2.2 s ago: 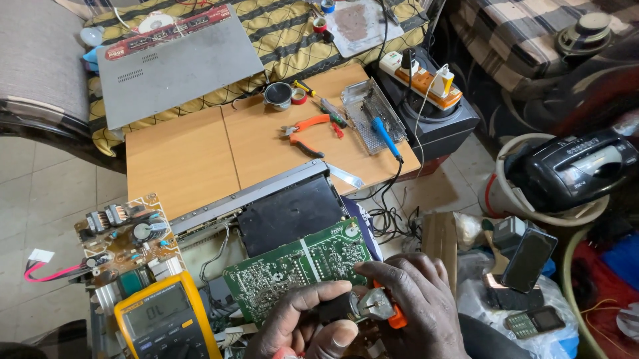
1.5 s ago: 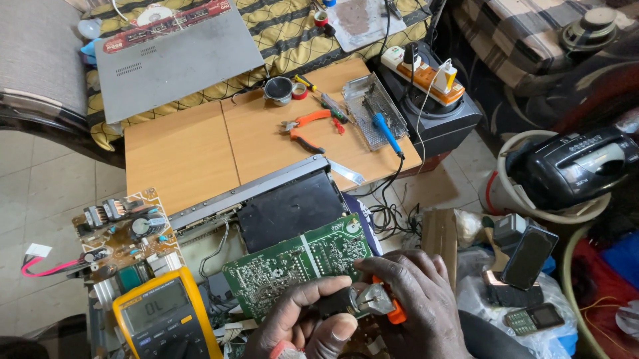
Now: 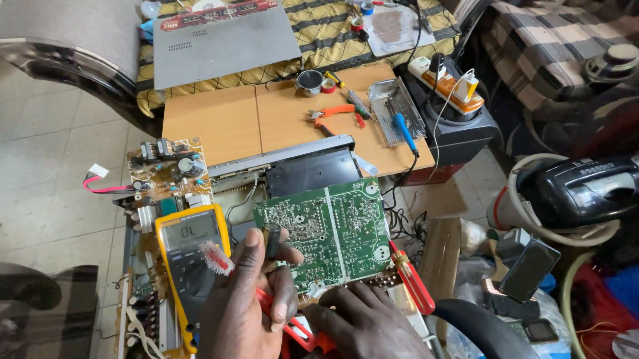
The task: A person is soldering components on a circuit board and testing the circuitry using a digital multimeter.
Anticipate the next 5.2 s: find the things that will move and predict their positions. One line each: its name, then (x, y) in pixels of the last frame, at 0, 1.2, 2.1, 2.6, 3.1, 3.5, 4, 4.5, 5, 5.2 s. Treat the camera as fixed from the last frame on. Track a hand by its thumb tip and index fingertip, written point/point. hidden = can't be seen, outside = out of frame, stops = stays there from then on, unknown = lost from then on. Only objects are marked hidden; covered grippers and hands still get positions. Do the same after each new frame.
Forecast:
black cylindrical capacitor: (273, 242) (418, 217) (387, 238) (401, 259) (376, 275) (354, 289) (340, 271) (338, 275) (334, 282) (336, 284)
green and tan circuit board: (321, 235) (321, 235) (316, 233) (302, 225) (282, 278) (261, 288) (279, 301) stops
orange and grey combination pliers: (321, 340) outside stops
red toothbrush: (262, 297) (356, 346) outside stops
left hand: (254, 234)/(287, 236) (361, 299)/(354, 269) (294, 252)/(243, 228) (248, 236)/(233, 201) (201, 257)/(319, 258) (170, 286)/(238, 239) (200, 294)/(279, 247) (206, 294)/(293, 246) (214, 285)/(289, 244) (214, 285)/(290, 244)
right hand: (307, 351)/(308, 313) (427, 225)/(417, 213) (380, 252)/(380, 225) (374, 267)/(381, 247) outside (365, 311)/(352, 260) (355, 279)/(342, 254) (353, 284)/(342, 259) (348, 289)/(345, 269) (348, 293)/(351, 271)

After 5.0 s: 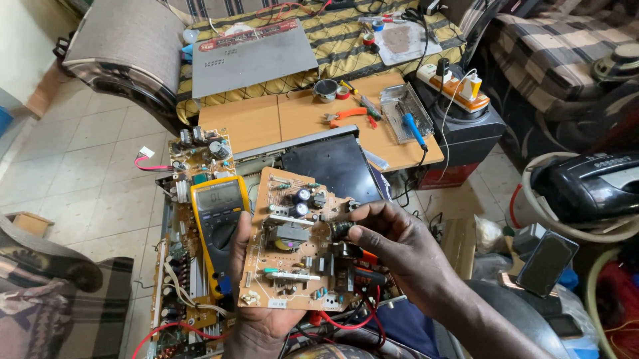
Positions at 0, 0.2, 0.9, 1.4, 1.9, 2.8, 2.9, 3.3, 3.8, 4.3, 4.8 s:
black cylindrical capacitor: (341, 229) (343, 231) (337, 233) (330, 240) (344, 220) (373, 144) (369, 139) (364, 147) (323, 175) (276, 206) (268, 163)
green and tan circuit board: (299, 241) (298, 241) (297, 241) (301, 240) (300, 241) (333, 170) (332, 165) (335, 173) (335, 164) stops
black multimeter probe: hidden hidden hidden hidden hidden (283, 280) (283, 280) (283, 280) (283, 280) (301, 229) (317, 183)
red multimeter probe: hidden hidden hidden hidden hidden (301, 286) (301, 286) (301, 286) (301, 286) (312, 242) (323, 196)
left hand: (243, 216)/(303, 192) (243, 216)/(304, 191) (248, 215)/(307, 196) (254, 210)/(315, 196) (247, 210)/(306, 192) (297, 151)/(291, 153) (301, 149)/(295, 153) (316, 148)/(298, 148) (290, 176)/(302, 180) (288, 204)/(279, 188) (279, 165)/(276, 148)
right hand: (353, 233)/(351, 220) (353, 237)/(356, 222) (346, 241)/(349, 222) (340, 243)/(338, 230) (357, 229)/(356, 211) (386, 146)/(379, 138) (380, 140)/(374, 133) (369, 143)/(368, 138) (292, 202)/(301, 187) (284, 297)/(291, 287) (318, 214)/(320, 206)

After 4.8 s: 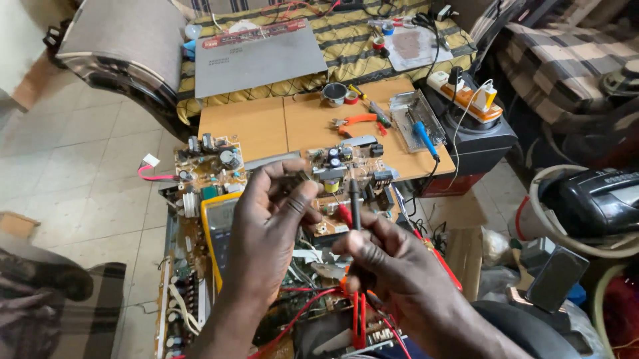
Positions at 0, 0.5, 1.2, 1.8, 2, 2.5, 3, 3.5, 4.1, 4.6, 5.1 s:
black cylindrical capacitor: (295, 183) (325, 214) (314, 211) (317, 229) (322, 234) (322, 226) (324, 227) (324, 231) (316, 229) (280, 211) (322, 223)
black multimeter probe: (355, 211) (373, 226) (345, 237) (345, 267) (346, 278) (346, 253) (354, 243) (349, 250) (343, 252) (315, 226) (356, 245)
red multimeter probe: (346, 215) (375, 250) (355, 263) (364, 241) (356, 242) (352, 256) (360, 247) (354, 254) (381, 221) (427, 176) (381, 228)
left hand: (309, 187)/(301, 166) (334, 220)/(333, 203) (305, 216)/(317, 206) (306, 229)/(323, 228) (310, 230)/(323, 246) (310, 228)/(325, 227) (313, 229)/(327, 234) (313, 231)/(326, 242) (307, 229)/(327, 230) (271, 216)/(287, 205) (316, 223)/(332, 220)
right hand: (349, 241)/(348, 229) (361, 255)/(360, 251) (339, 261)/(340, 263) (368, 248)/(355, 237) (370, 243)/(362, 238) (344, 260)/(350, 249) (350, 253)/(359, 238) (346, 262)/(356, 243) (396, 223)/(379, 206) (435, 207)/(427, 165) (388, 228)/(378, 223)

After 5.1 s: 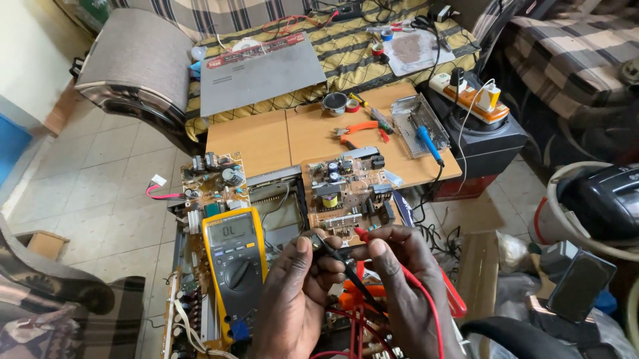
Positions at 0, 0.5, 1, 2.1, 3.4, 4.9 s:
black cylindrical capacitor: (313, 241) (312, 243) (320, 246) (321, 246) (319, 247) (324, 250)
black multimeter probe: (341, 265) (334, 259) (344, 269) (345, 274) (342, 274) (344, 278)
red multimeter probe: (374, 243) (370, 261) (363, 256) (365, 263) (379, 251) (377, 246)
left hand: (305, 241)/(323, 237) (300, 242)/(323, 240) (309, 247)/(327, 247) (311, 248)/(324, 253) (310, 246)/(326, 250) (315, 246)/(330, 257)
right hand: (376, 246)/(368, 239) (345, 265)/(348, 264) (368, 255)/(357, 248) (363, 263)/(349, 254) (388, 246)/(371, 243) (370, 241)/(361, 241)

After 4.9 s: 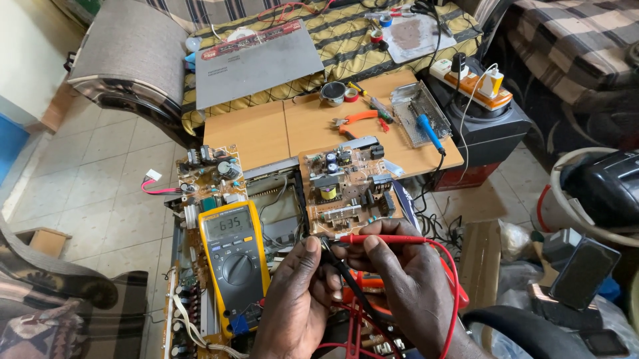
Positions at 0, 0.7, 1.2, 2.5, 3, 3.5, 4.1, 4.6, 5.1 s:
black cylindrical capacitor: (323, 243) (323, 244) (295, 245) (344, 247) (346, 247) (346, 246) (364, 228) (411, 192) (410, 197)
black multimeter probe: (344, 272) (344, 273) (322, 279) hidden hidden hidden hidden (336, 304) (336, 304)
red multimeter probe: (377, 239) (378, 240) (378, 248) hidden hidden outside stops
left hand: (314, 240)/(329, 251) (314, 241)/(328, 247) (280, 236)/(300, 238) (316, 248)/(328, 238) (334, 250)/(336, 240) (338, 253)/(337, 244) (339, 244)/(339, 231) (331, 181)/(299, 173) (340, 170)/(291, 171)
right hand: (370, 234)/(361, 235) (370, 235)/(362, 236) (370, 247)/(359, 248) (353, 252)/(337, 232) (360, 244)/(342, 233) (360, 245)/(341, 237) (380, 230)/(365, 220) (429, 195)/(408, 193) (427, 195)/(405, 203)

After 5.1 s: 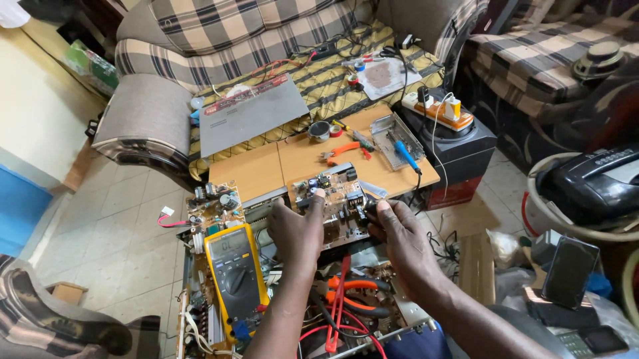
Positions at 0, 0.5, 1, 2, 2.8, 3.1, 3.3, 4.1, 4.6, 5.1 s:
black cylindrical capacitor: (371, 207) (368, 212) (369, 212) (354, 216) (338, 223) (340, 223) (337, 224) (334, 230) (340, 226) (341, 227)
green and tan circuit board: (329, 208) (327, 211) (318, 208) (290, 213) (284, 217) (284, 219) (286, 220) (301, 216) (311, 215) (319, 218)
left hand: (317, 194)/(279, 200) (298, 192)/(290, 219) (293, 206)/(266, 191) (293, 241)/(260, 215) (295, 247)/(272, 217) (295, 248)/(272, 221) (301, 250)/(281, 221) (329, 258)/(306, 231) (339, 260)/(312, 223) (346, 265)/(319, 229)
right hand: (383, 204)/(370, 214) (380, 207)/(365, 215) (384, 211)/(367, 215) (372, 214)/(352, 212) (345, 235)/(343, 218) (344, 234)/(341, 219) (343, 238)/(346, 219) (337, 244)/(347, 233) stops

